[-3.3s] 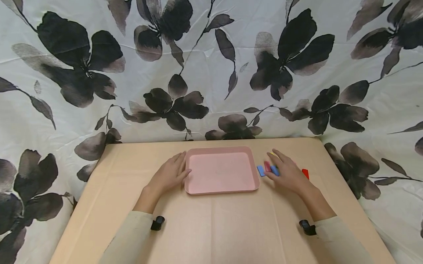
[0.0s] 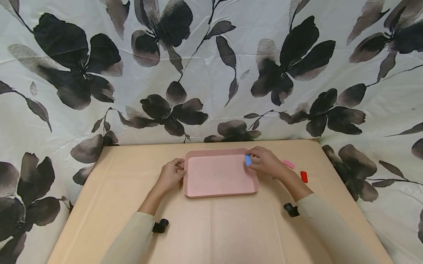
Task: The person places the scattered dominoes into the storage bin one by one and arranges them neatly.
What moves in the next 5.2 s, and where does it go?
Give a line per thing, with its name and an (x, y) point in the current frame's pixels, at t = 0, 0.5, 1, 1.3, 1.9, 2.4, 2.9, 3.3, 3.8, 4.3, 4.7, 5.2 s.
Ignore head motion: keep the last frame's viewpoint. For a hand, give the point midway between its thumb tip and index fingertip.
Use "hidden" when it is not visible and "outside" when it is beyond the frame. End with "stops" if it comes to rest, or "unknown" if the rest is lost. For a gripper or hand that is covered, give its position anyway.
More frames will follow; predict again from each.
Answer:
blue domino: (248, 160) (229, 160) (212, 164) (205, 167) (196, 168) stops
right hand: (246, 161) (226, 161) (210, 165) (202, 168) (194, 168) (191, 170) (191, 169) (196, 167) (219, 164) (259, 166) (270, 174) (272, 177)

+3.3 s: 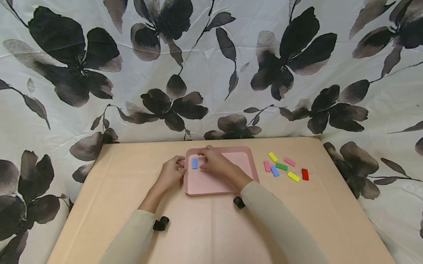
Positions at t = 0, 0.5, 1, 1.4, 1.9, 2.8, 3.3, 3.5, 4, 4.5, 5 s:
blue domino: (275, 171) (275, 171) (275, 171) (275, 171) (275, 170) (274, 168) (262, 161) (255, 159) (236, 157) (214, 159) (204, 164)
right hand: (197, 162) (220, 159) (259, 161) (270, 168) (272, 172) (273, 170) (261, 163) (253, 160) (232, 158) (211, 160) (201, 165)

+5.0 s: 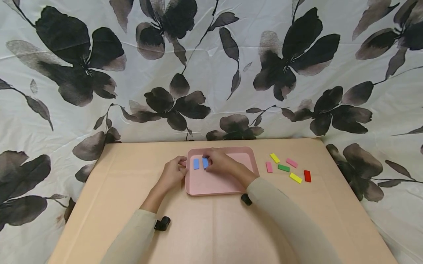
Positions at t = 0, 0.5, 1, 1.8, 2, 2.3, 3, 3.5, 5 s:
right hand: (202, 164) (199, 165) (199, 165) (199, 163) (199, 163) (200, 161) (221, 155) (245, 154) (266, 164)

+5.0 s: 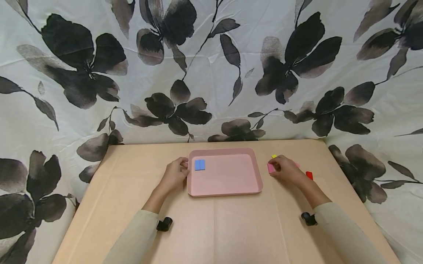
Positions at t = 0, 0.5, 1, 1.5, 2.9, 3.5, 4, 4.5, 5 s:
pink domino: (271, 168) (270, 168) (264, 166) (245, 162) (209, 167) stops
right hand: (270, 170) (269, 169) (263, 167) (243, 165) (206, 169) stops

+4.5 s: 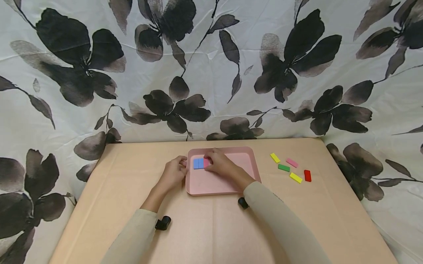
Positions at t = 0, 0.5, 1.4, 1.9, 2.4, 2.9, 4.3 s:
right hand: (203, 165) (203, 165) (229, 155) (259, 152) (281, 153) (290, 161) (289, 170)

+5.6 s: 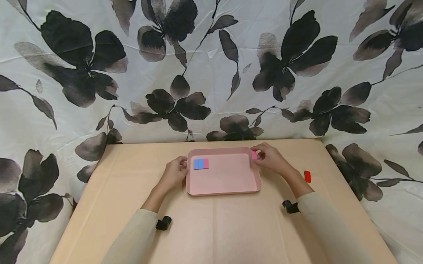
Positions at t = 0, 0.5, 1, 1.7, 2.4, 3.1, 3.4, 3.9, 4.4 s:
pink domino: (254, 155) (233, 157) (217, 159) (212, 159) stops
right hand: (251, 156) (231, 158) (215, 161) (210, 161) (209, 161) (209, 162) (209, 161) (216, 156) (238, 150)

